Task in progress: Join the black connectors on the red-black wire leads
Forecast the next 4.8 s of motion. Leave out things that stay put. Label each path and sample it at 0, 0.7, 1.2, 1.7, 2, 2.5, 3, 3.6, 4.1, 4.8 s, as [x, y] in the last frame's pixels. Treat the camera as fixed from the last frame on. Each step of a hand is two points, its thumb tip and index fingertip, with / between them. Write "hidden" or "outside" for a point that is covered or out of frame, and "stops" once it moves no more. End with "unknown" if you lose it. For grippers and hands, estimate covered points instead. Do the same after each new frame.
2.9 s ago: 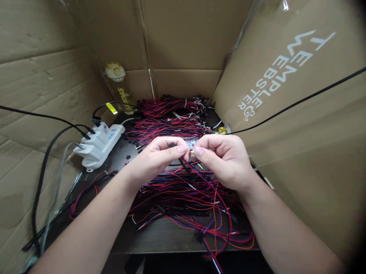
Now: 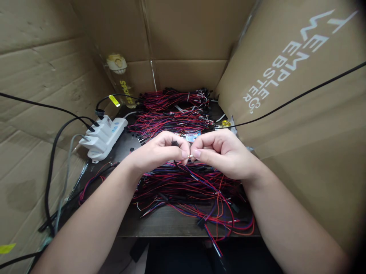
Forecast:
red-black wire harness with black connectors: [208, 183] [212, 179] [212, 188] [212, 190] [210, 189] [209, 187] [209, 180] [211, 172] stops
left hand: [189, 158]/[186, 164] [195, 149]/[190, 160] [193, 163]/[185, 172] [191, 166]/[182, 174] [187, 163]/[180, 171] [186, 160]/[180, 167] [188, 151]/[186, 160] [198, 148]/[187, 152] [192, 144]/[185, 151] [184, 143]/[180, 148]
right hand: [187, 162]/[194, 164] [194, 155]/[200, 159] [191, 158]/[198, 165] [192, 166]/[196, 168] [193, 162]/[195, 167] [192, 164]/[195, 165] [191, 160]/[191, 156] [191, 157]/[195, 154] [191, 153]/[193, 152] [193, 149]/[193, 151]

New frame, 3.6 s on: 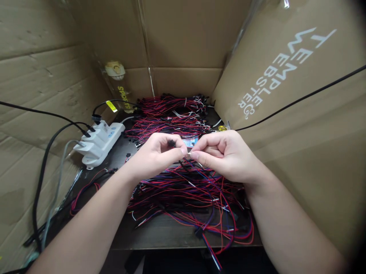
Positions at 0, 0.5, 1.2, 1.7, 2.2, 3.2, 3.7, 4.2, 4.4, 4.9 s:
red-black wire harness with black connectors: [208, 180] [207, 180] [207, 179] [207, 181] [208, 181] [206, 174] [244, 166] [250, 151] [248, 133] [160, 107]
left hand: [194, 155]/[184, 159] [188, 151]/[181, 157] [181, 149]/[177, 155] [182, 154]/[176, 159] [181, 152]/[176, 158] [184, 144]/[181, 145] [195, 164]/[205, 148] [208, 222]/[222, 191] [214, 227]/[222, 219] [131, 126]/[131, 131]
right hand: [188, 164]/[192, 161] [187, 159]/[190, 159] [190, 156]/[190, 158] [192, 157]/[196, 163] [188, 157]/[187, 158] [191, 152]/[181, 158] [239, 115]/[233, 136] [293, 44]/[255, 92] [272, 36]/[266, 65] [205, 89]/[201, 94]

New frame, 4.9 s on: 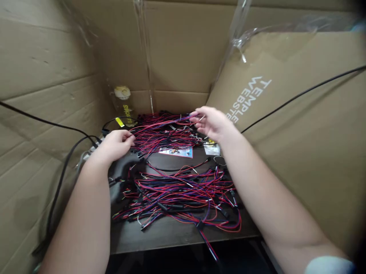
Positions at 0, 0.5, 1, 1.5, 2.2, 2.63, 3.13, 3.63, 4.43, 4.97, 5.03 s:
red-black wire harness with black connectors: [164, 123] [168, 136] [167, 139] hidden hidden hidden hidden hidden hidden hidden hidden
red, purple and orange wire harness: [200, 225] [200, 225] [200, 225] [200, 225] [200, 225] [200, 225] [200, 225] [200, 206] [201, 188] [195, 183] hidden
left hand: [139, 138]/[138, 143] [140, 146]/[140, 143] [141, 150]/[138, 141] [143, 150]/[139, 141] [146, 145]/[152, 146] [147, 167]/[153, 164] [145, 168]/[149, 169] [142, 169]/[142, 169] [175, 169]/[158, 167] [140, 163]/[140, 163] [139, 162]/[140, 162]
right hand: [199, 111]/[196, 115] [195, 127]/[195, 130] [193, 133]/[200, 132] [175, 154]/[178, 157] [167, 170]/[175, 176] [168, 170]/[171, 169] [183, 225]/[201, 203] [211, 198]/[206, 199] [206, 197]/[202, 200] [189, 188]/[196, 191] [182, 182]/[191, 188]

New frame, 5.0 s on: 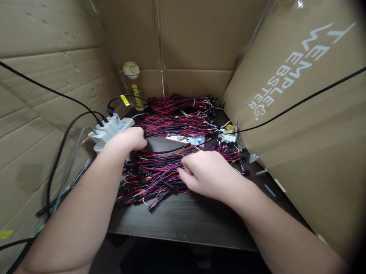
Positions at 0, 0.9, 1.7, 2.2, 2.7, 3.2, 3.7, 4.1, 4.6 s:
red-black wire harness with black connectors: hidden [179, 179] [180, 167] [179, 160] [189, 148] [260, 140] [242, 137] stops
left hand: [141, 146]/[143, 146] [165, 147]/[164, 151] unknown
right hand: [184, 170]/[194, 178] [153, 181]/[154, 183] [162, 166]/[161, 164] [168, 161]/[165, 160] [177, 146]/[168, 141] [347, 56]/[339, 64] [298, 92]/[289, 104] [299, 95]/[291, 106] [300, 91]/[291, 105]

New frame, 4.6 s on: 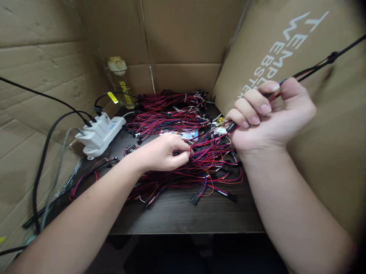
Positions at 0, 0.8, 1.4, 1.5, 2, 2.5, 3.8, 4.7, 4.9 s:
red-black wire harness with black connectors: [230, 127] [237, 125] [229, 125] [230, 119] [198, 124] [196, 119] [205, 113] [201, 118] [198, 119]
left hand: [189, 155]/[190, 163] [193, 157]/[194, 154] [184, 137]/[184, 142] [181, 132]/[181, 136] [159, 126]/[153, 133] [150, 125]/[157, 131] [162, 125]/[156, 136] [165, 123]/[166, 129] [167, 124]/[168, 128]
right hand: [283, 77]/[276, 91] [293, 74]/[281, 93] [284, 69]/[268, 98] [276, 68]/[254, 95] [192, 120]/[174, 119] [207, 107]/[190, 110] [227, 96]/[217, 103] [210, 104]/[196, 111] [204, 108]/[190, 110]

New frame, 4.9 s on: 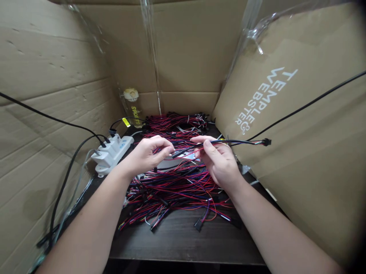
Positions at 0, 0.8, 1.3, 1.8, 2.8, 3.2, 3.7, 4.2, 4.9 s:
red-black wire harness with black connectors: [200, 147] [198, 151] [197, 145] [196, 147] [195, 148] [194, 146] [192, 149] stops
left hand: [173, 149]/[173, 152] [185, 151]/[182, 157] [185, 159]/[182, 158] [169, 152]/[169, 151] [182, 151]/[183, 150] [180, 152]/[181, 154] [182, 157]/[182, 159] [181, 155]/[179, 159] [182, 155]/[176, 162]
right hand: [204, 140]/[193, 140] [183, 156]/[183, 153] [192, 147]/[193, 149] [194, 146]/[195, 146] [190, 146]/[189, 149] [185, 148]/[184, 152] [186, 149]/[186, 150] [183, 153]/[184, 146] [192, 157]/[177, 151]

